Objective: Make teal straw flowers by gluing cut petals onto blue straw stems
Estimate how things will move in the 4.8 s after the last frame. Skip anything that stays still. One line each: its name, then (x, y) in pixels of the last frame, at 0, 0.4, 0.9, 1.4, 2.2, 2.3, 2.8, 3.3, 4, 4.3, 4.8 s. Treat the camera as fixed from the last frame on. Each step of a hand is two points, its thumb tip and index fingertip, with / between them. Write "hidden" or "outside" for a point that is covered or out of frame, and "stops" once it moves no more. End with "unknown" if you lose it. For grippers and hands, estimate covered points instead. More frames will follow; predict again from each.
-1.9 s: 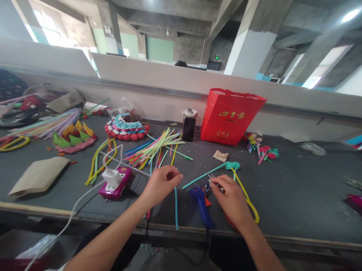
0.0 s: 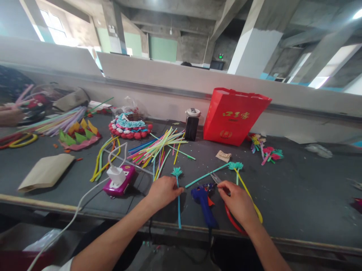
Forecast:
teal flower with blue stem: (178, 181) (176, 181) (177, 179) (188, 163) (200, 156) (198, 157) (194, 162) (188, 158) (197, 159) (192, 158) (189, 158)
left hand: (182, 188)/(175, 191) (178, 189)/(175, 191) (176, 187)/(174, 190) (180, 174)/(179, 178) (191, 175)/(190, 179) (192, 174)/(191, 178) (194, 167)/(196, 169) (187, 162)/(188, 166) (190, 164)/(192, 168) (190, 165)/(193, 168) (189, 166)/(190, 167)
right hand: (222, 188)/(218, 190) (220, 189)/(216, 190) (220, 189)/(216, 191) (217, 192)/(213, 194) (188, 187)/(188, 194) (189, 186)/(190, 193) (191, 189)/(188, 195) (210, 180)/(208, 182) (219, 195)/(218, 200) (224, 185)/(221, 183) (218, 193)/(213, 194)

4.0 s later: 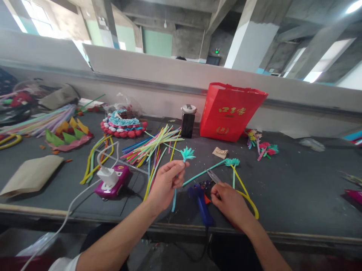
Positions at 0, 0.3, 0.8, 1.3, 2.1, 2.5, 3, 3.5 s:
teal flower with blue stem: (185, 163) (185, 162) (183, 163) (180, 161) (178, 159) (177, 159) (180, 164) (177, 169)
left hand: (184, 164)/(187, 167) (185, 164)/(188, 167) (184, 165)/(185, 166) (179, 163)/(182, 167) (178, 163)/(176, 168) (177, 162)/(176, 167) (182, 163)/(183, 166) (180, 165)/(184, 169)
right hand: (216, 193)/(214, 197) (220, 183)/(217, 181) (214, 190)/(210, 191) (226, 188)/(224, 187) (230, 192)/(230, 187) (234, 189)/(234, 186) (205, 198)/(210, 188) (208, 208)/(207, 202)

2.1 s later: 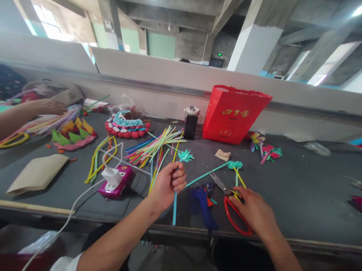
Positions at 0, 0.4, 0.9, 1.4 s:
teal flower with blue stem: (182, 161) (181, 161) (184, 166) (181, 170)
left hand: (181, 165)/(180, 170) (181, 163)/(179, 168) (186, 165)/(187, 168) (184, 167)/(188, 171)
right hand: (234, 196)/(234, 190) (238, 193)/(238, 190) (208, 201)/(213, 191) (211, 211)/(210, 205)

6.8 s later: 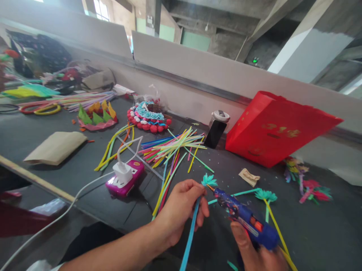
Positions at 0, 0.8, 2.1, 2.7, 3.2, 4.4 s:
blue hot glue gun: hidden (242, 215) (239, 217) (242, 214) (241, 218) (264, 227)

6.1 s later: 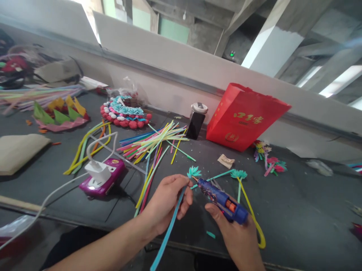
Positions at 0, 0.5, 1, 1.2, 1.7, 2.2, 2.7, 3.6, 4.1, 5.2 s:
right hand: (208, 205)/(214, 209) (208, 205)/(212, 208) (208, 204)/(212, 206) (207, 204)/(210, 207) (207, 206)/(212, 212) (211, 208)/(213, 210) (209, 210)/(213, 207) (213, 214)/(213, 210) stops

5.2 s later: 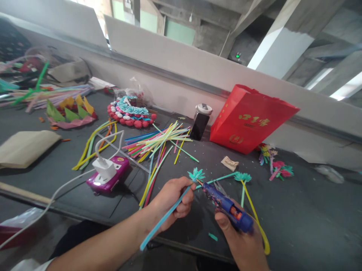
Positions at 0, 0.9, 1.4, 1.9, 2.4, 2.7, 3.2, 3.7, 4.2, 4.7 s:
teal flower with blue stem: (187, 190) (189, 193) (190, 194) (192, 197) (193, 197) (193, 197) (190, 196) (188, 192) (190, 186) (188, 181)
blue hot glue gun: (227, 207) (233, 210) (234, 211) (234, 210) (233, 211) (234, 211) (233, 212) (234, 210) (235, 195) (231, 194)
left hand: (192, 184)/(195, 188) (194, 186)/(198, 192) (195, 186)/(198, 194) (196, 188)/(199, 195) (196, 188)/(197, 195) (195, 188)/(197, 194) (194, 188)/(198, 195) (193, 184)/(196, 190) (192, 177)/(195, 181) (191, 172)/(194, 177)
right hand: (217, 214)/(219, 214) (214, 213)/(224, 221) (215, 212)/(224, 223) (216, 214)/(222, 213) (216, 213)/(222, 217) (216, 212)/(223, 219) (215, 215)/(223, 223) (218, 210)/(223, 215) (221, 197)/(218, 193) (218, 196)/(218, 196)

